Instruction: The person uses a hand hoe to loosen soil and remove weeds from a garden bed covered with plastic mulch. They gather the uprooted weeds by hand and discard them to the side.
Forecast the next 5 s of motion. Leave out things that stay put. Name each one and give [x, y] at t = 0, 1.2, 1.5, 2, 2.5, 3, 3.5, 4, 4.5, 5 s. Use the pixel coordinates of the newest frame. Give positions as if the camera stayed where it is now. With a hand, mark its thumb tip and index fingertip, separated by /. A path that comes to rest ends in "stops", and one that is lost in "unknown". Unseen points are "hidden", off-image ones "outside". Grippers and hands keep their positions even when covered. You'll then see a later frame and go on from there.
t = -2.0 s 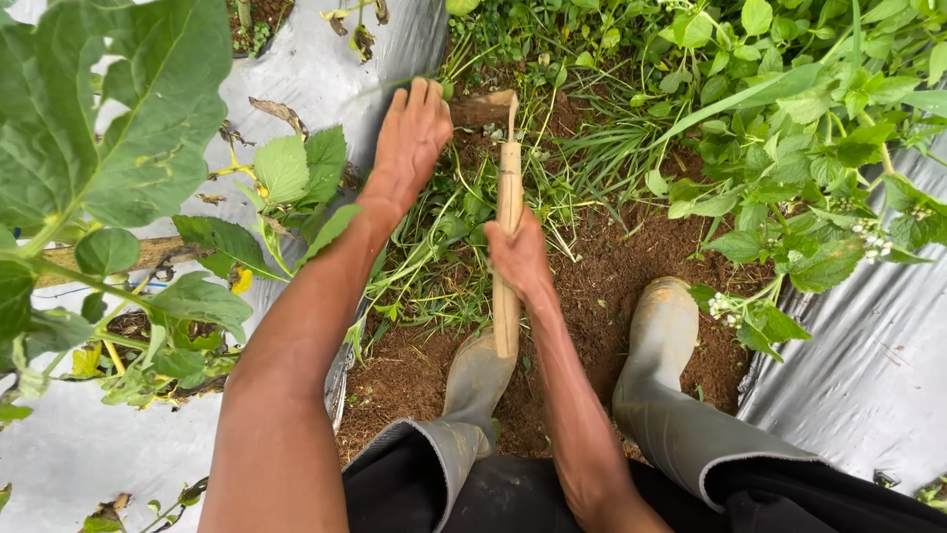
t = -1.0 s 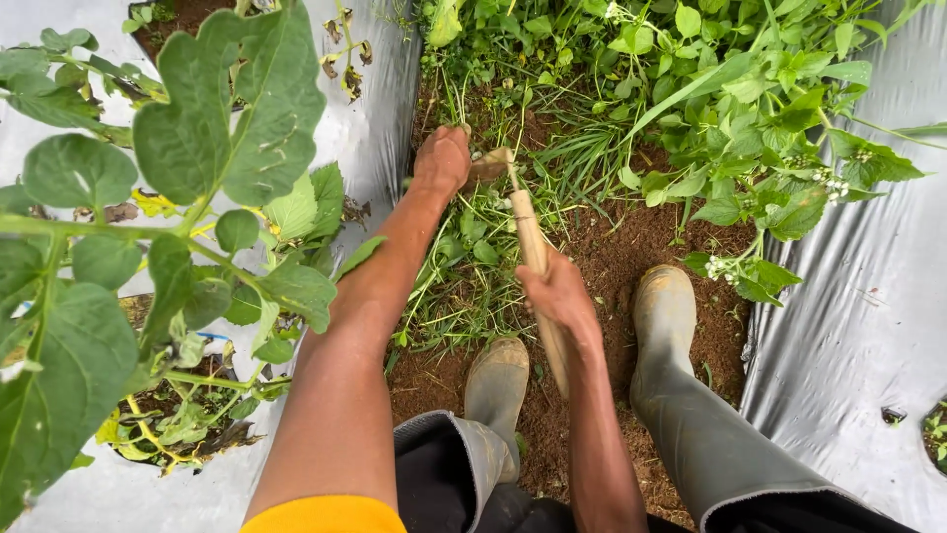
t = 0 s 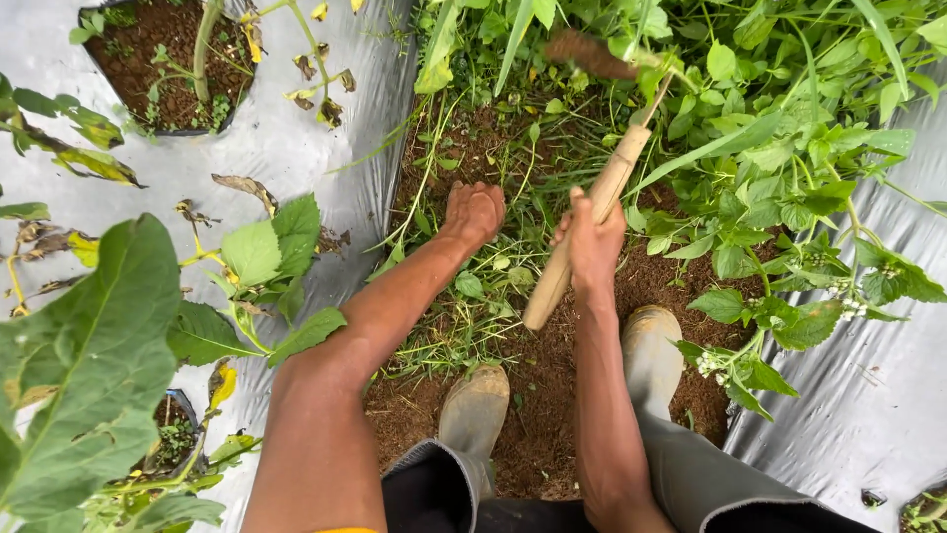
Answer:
hand hoe with wooden handle: [604, 192] [586, 287] [695, 282] [638, 276] [605, 295] [584, 297] [623, 281] [656, 288] [641, 281] [611, 294]
left hand: [510, 211]/[496, 219] [537, 140]/[527, 144] [642, 200]/[594, 166] [582, 228]/[570, 218] [579, 224]/[567, 239] [566, 231]/[557, 250] [570, 232]/[552, 250] [550, 228]/[546, 239] [549, 218]/[548, 247] [515, 257]/[513, 273]
right hand: [571, 197]/[572, 200] [568, 295]/[576, 287] [661, 289]/[649, 301] [625, 255]/[634, 251] [584, 301]/[590, 303] [564, 293]/[570, 296] [596, 288]/[607, 283] [614, 288]/[628, 285] [606, 287]/[612, 288] [588, 298]/[593, 296]

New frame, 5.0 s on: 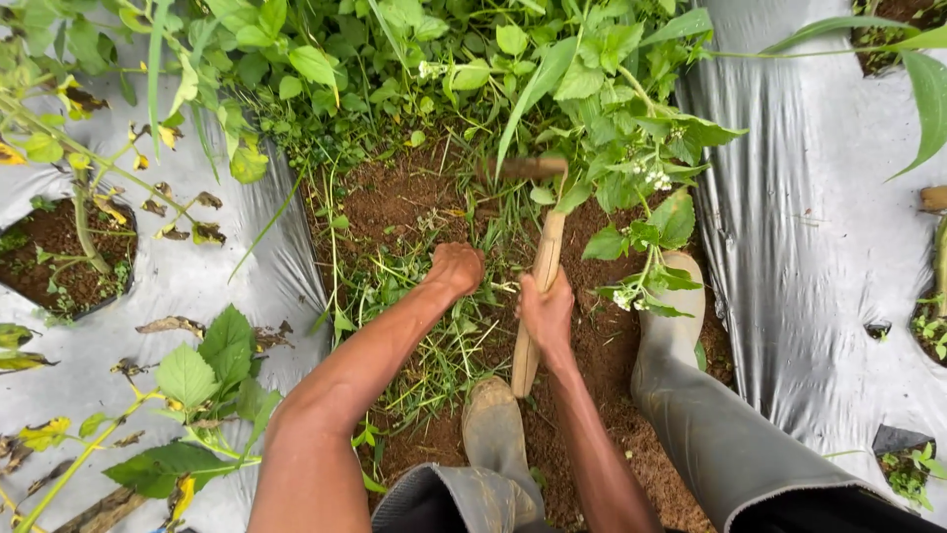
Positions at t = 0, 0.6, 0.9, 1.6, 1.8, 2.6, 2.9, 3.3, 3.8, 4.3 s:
hand hoe with wooden handle: [543, 266] [542, 293] [613, 286] [561, 277] [584, 241] [530, 298] [593, 261] [546, 283] [531, 299] [593, 299]
bunch of green weeds: [432, 341] [432, 341] [435, 333] [444, 304] stops
left hand: [463, 276]/[469, 290] [472, 207]/[445, 170] [502, 267]/[494, 234] [513, 236]/[501, 220] [494, 225]/[492, 226] [464, 244]/[463, 258] [469, 238]/[462, 243] [477, 283]/[476, 283] [509, 249]/[504, 219] [587, 211]/[604, 212]
right hand: [524, 280]/[531, 276] [527, 300]/[527, 304] [599, 281]/[594, 281] [545, 282]/[545, 283] [556, 252]/[562, 249] [514, 304]/[519, 308] [569, 265]/[568, 266] [529, 292]/[538, 294] [515, 301]/[516, 304] [576, 292]/[574, 297]

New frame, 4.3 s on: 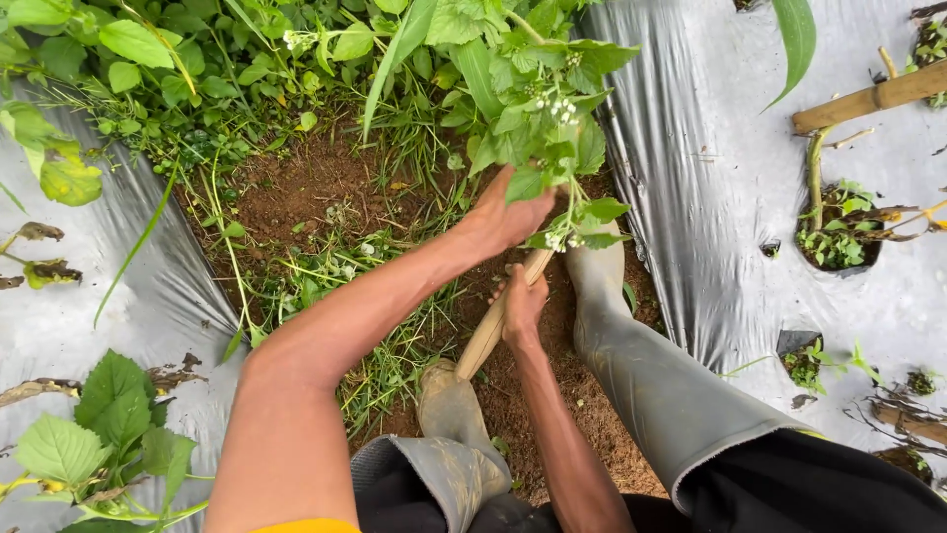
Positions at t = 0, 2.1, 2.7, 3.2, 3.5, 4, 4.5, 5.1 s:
hand hoe with wooden handle: [528, 269] [530, 208] [502, 216] [480, 287] [559, 259] [497, 260] [486, 230] [471, 235]
bunch of green weeds: [388, 323] [388, 298] [383, 299] [379, 306] [379, 306] [351, 298] [357, 291] [358, 299]
left hand: [508, 183]/[525, 181] [403, 196]/[412, 213] [403, 231]/[393, 246] [423, 196]/[396, 171] [463, 234]/[443, 197] [435, 319]/[440, 301] [416, 253]/[400, 261] [325, 394]/[341, 446]
right hand: [511, 266]/[510, 271] [498, 220]/[505, 215] [478, 228]/[480, 229] [466, 289]/[468, 294] [537, 261]/[537, 266] [480, 267]/[482, 273] [472, 222]/[472, 232] [457, 236]/[464, 235]

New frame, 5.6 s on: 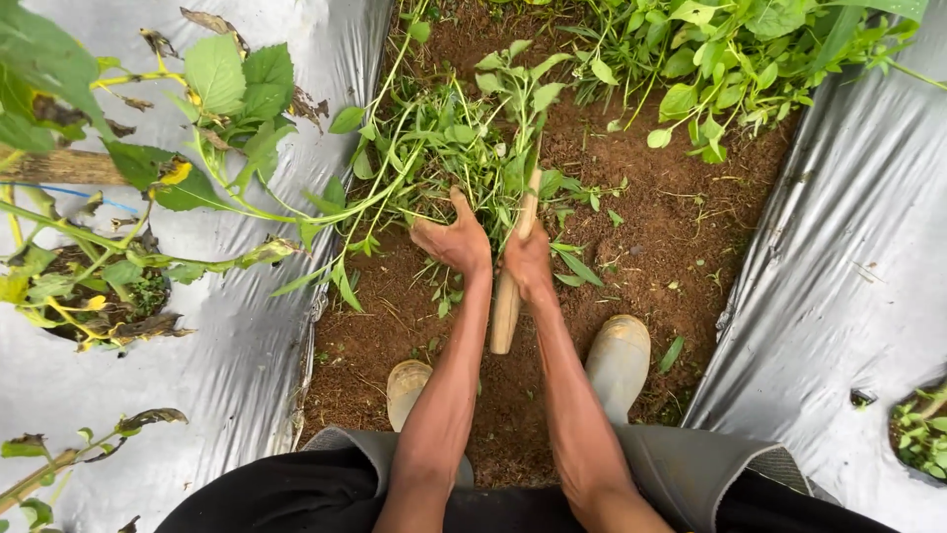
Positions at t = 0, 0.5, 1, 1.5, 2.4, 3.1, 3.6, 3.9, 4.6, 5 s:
hand hoe with wooden handle: [524, 225] [529, 222] [549, 216] [547, 219] [536, 77] [535, 129] [571, 170] [639, 168] [547, 252] [557, 257]
bunch of green weeds: [462, 160] [460, 160] [488, 169] [494, 180] [489, 177] [496, 186] [498, 188] [504, 188] [504, 171] [499, 178]
left hand: [460, 190]/[418, 220] [443, 215]/[428, 228] [462, 144]/[401, 132] [438, 149]/[435, 157] [477, 174]/[458, 179] [480, 205]/[462, 205] [443, 165]/[397, 166] [459, 181]/[409, 179] [481, 196]/[442, 206] [432, 218]/[389, 216]
right hand: [512, 227]/[512, 228] [530, 209]/[517, 223] [539, 200]/[535, 216] [550, 204]/[534, 217] [514, 96]/[525, 94] [520, 121]/[526, 125] [553, 168]/[565, 176] [630, 154]/[630, 164] [541, 242]/[535, 250] [561, 199]/[568, 209]

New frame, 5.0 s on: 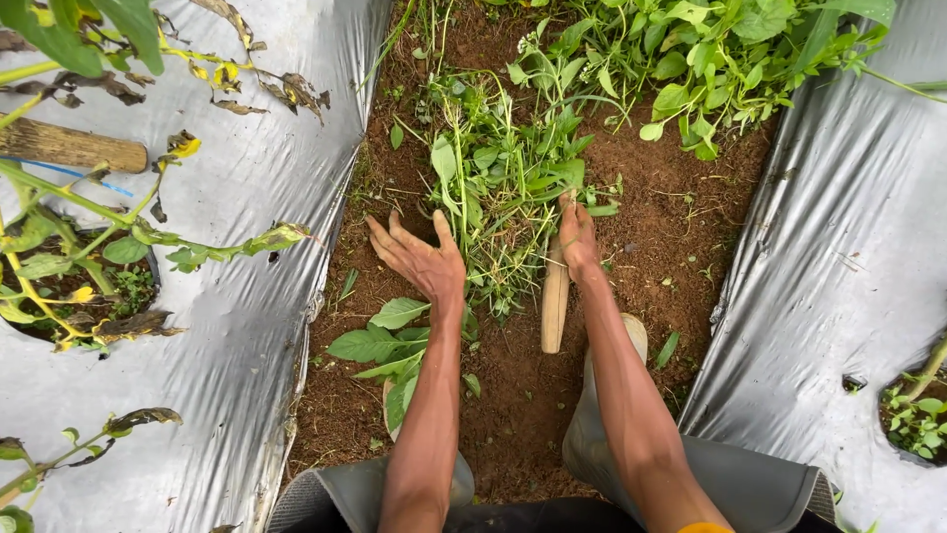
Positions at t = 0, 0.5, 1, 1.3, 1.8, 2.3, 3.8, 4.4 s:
hand hoe with wooden handle: [559, 255] [535, 287] [535, 315] [574, 282] outside outside hidden hidden
bunch of green weeds: [503, 175] [510, 163] [500, 147] [524, 43] hidden hidden hidden hidden
left hand: [437, 215]/[392, 214] [507, 204]/[447, 204] [501, 181]/[448, 221] [525, 94]/[449, 142] unknown
right hand: [564, 196]/[568, 208] [553, 239]/[540, 234] [549, 243]/[540, 227] [596, 138]/[560, 139] outside unknown

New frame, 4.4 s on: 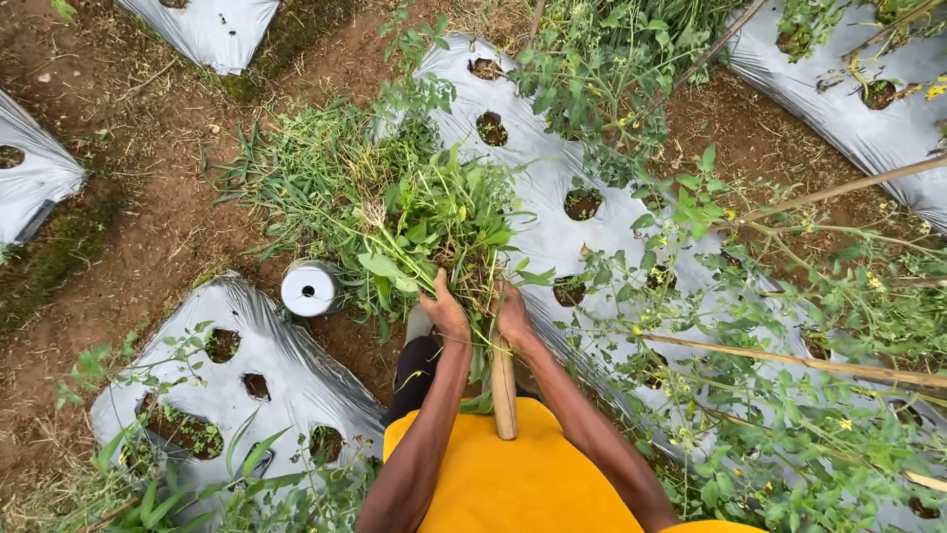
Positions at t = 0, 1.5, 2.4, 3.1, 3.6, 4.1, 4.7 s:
hand hoe with wooden handle: [500, 348] [443, 207] [434, 290] [440, 299] [452, 304] [434, 340] [458, 386]
bunch of green weeds: [444, 230] [409, 199] [401, 202] stops
left hand: [443, 268]/[421, 290] [356, 232]/[366, 241] [443, 228]/[389, 189] [427, 224]/[416, 208] [382, 200]/[368, 188] [450, 261]/[434, 232] [465, 289]/[471, 274]
right hand: [491, 307]/[482, 293] [429, 198]/[441, 196] [429, 257]/[429, 267] [435, 265]/[436, 276] [450, 275]/[449, 284] [438, 301]/[435, 311] [465, 348]/[461, 355]

